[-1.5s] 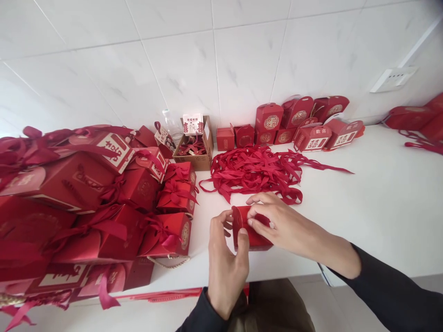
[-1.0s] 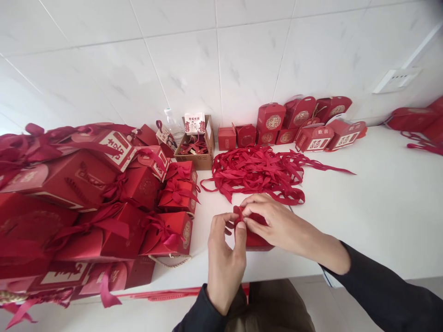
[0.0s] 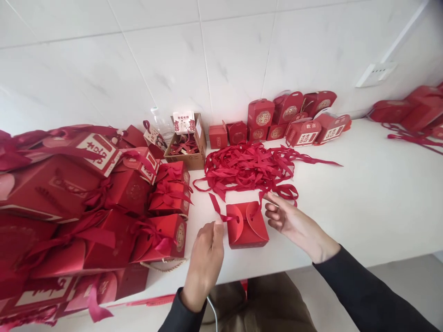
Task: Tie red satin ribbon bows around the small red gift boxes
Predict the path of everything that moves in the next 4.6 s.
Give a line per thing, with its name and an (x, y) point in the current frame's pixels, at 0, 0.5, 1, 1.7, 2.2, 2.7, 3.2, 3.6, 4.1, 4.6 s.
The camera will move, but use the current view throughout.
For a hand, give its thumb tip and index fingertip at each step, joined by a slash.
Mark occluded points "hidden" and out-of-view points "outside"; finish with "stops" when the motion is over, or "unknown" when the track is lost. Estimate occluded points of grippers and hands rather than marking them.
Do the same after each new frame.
small square red gift box: (246, 225) (246, 225) (246, 225) (257, 224) (253, 222) stops
red satin ribbon: (244, 216) (247, 212) (247, 210) (253, 190) (246, 194) (245, 197) (247, 206) (249, 214) stops
left hand: (221, 220)/(227, 234) (221, 203)/(227, 210) (234, 206)/(225, 194) (263, 211)/(260, 213) (245, 189)/(247, 214) (240, 201)/(253, 196) (235, 215)/(242, 217) (216, 214)/(227, 222) (226, 201)/(227, 201) (238, 222)/(233, 207)
right hand: (267, 192)/(266, 201) (263, 197)/(272, 216) (269, 191)/(271, 197) (261, 187)/(258, 187) (255, 186)/(248, 186) (248, 195)/(241, 198) (266, 191)/(267, 198) (277, 202)/(276, 202) (272, 202)/(273, 203) (270, 212)/(275, 214)

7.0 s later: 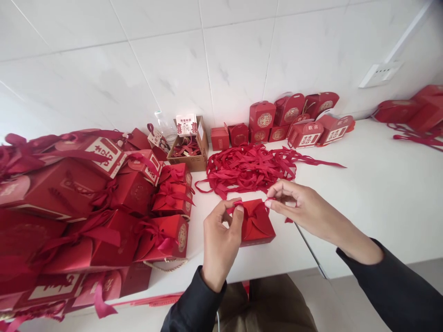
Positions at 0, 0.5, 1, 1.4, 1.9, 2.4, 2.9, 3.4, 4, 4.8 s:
left hand: (240, 206)/(242, 209) (252, 200)/(249, 208) (263, 211)/(261, 218) (257, 205)/(254, 218) (258, 205)/(255, 217) (260, 218)/(261, 218) (254, 202)/(257, 223) (252, 200)/(257, 220) (253, 202)/(258, 208) (262, 216)/(255, 213)
right hand: (266, 199)/(269, 202) (259, 207)/(259, 211) (255, 205)/(250, 206) (257, 201)/(250, 201) (256, 202)/(254, 207) (251, 206)/(248, 209) (255, 202)/(253, 206) (259, 199)/(259, 204) (262, 207)/(260, 210) (258, 208)/(254, 213)

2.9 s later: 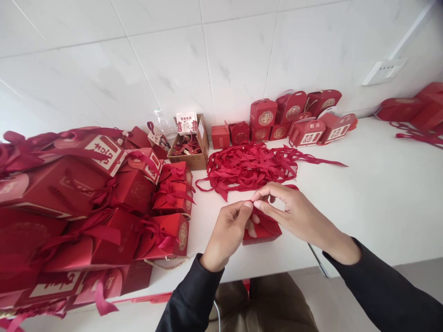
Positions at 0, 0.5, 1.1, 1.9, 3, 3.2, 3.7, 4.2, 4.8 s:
small square red gift box: (261, 224) (262, 224) (261, 224) (262, 224) (253, 224) stops
red satin ribbon: (254, 207) (255, 206) (255, 209) (258, 213) (256, 215) (254, 214) (250, 218) stops
left hand: (256, 201)/(258, 222) (253, 199)/(258, 218) (255, 201)/(259, 206) (263, 214)/(256, 212) (250, 226)/(253, 217) (249, 218)/(249, 215) (237, 222)/(238, 229) (243, 232)/(240, 217) (239, 241)/(241, 227)
right hand: (257, 201)/(254, 204) (260, 197)/(260, 203) (263, 206)/(261, 209) (260, 206)/(255, 212) (260, 207)/(262, 213) (259, 207)/(261, 213) (265, 209)/(267, 214) (255, 199)/(253, 201) (254, 195)/(253, 196)

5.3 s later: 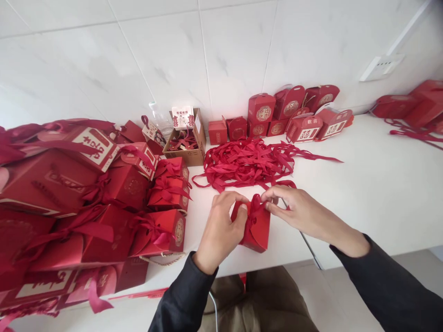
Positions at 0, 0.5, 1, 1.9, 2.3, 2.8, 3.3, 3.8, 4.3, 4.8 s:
small square red gift box: (252, 226) (262, 220) (261, 220) (261, 222) (260, 221) (259, 221) (257, 225) (257, 227) (257, 229) (256, 232)
red satin ribbon: (254, 208) (257, 212) (257, 217) (261, 219) (262, 217) (255, 214) (251, 217) (252, 221) (253, 226) (255, 227)
left hand: (242, 206)/(249, 204) (255, 204)/(250, 205) (245, 197)/(250, 206) (236, 195)/(240, 194) (268, 232)/(258, 224) (248, 229)/(255, 227) (243, 230)/(249, 228) (244, 232)/(241, 235) (240, 238)/(240, 245) (229, 221)/(230, 212)
right hand: (265, 203)/(260, 201) (257, 193)/(254, 193) (265, 215)/(267, 224) (270, 210)/(275, 222) (252, 200)/(255, 207) (258, 199)/(248, 189) (255, 200)/(253, 204) (258, 210)/(259, 212) (261, 209)/(264, 212) (268, 204)/(268, 205)

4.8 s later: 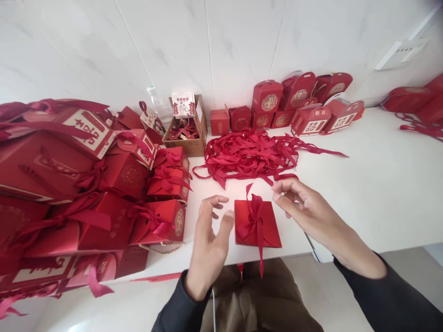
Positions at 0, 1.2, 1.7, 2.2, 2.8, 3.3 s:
small square red gift box: (258, 224) (252, 224) (249, 227) (251, 231) stops
left hand: (230, 213)/(231, 204) (233, 203)/(234, 201) (241, 222)/(245, 230) (245, 215)/(245, 235) (247, 220)/(253, 240) (246, 227)/(247, 239)
right hand: (271, 196)/(271, 198) (257, 228)/(263, 238) (261, 226)/(260, 227) (262, 232)/(263, 243) (261, 233)/(261, 244) (261, 234)/(265, 246)

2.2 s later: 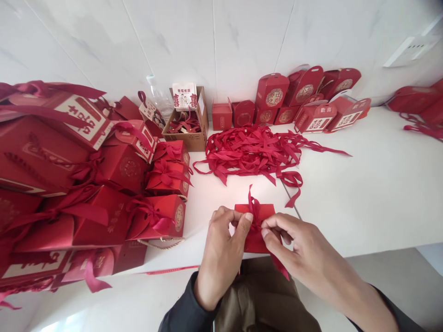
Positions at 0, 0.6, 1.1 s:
left hand: (248, 212)/(248, 232) (251, 217)/(256, 237) (250, 224)/(250, 236)

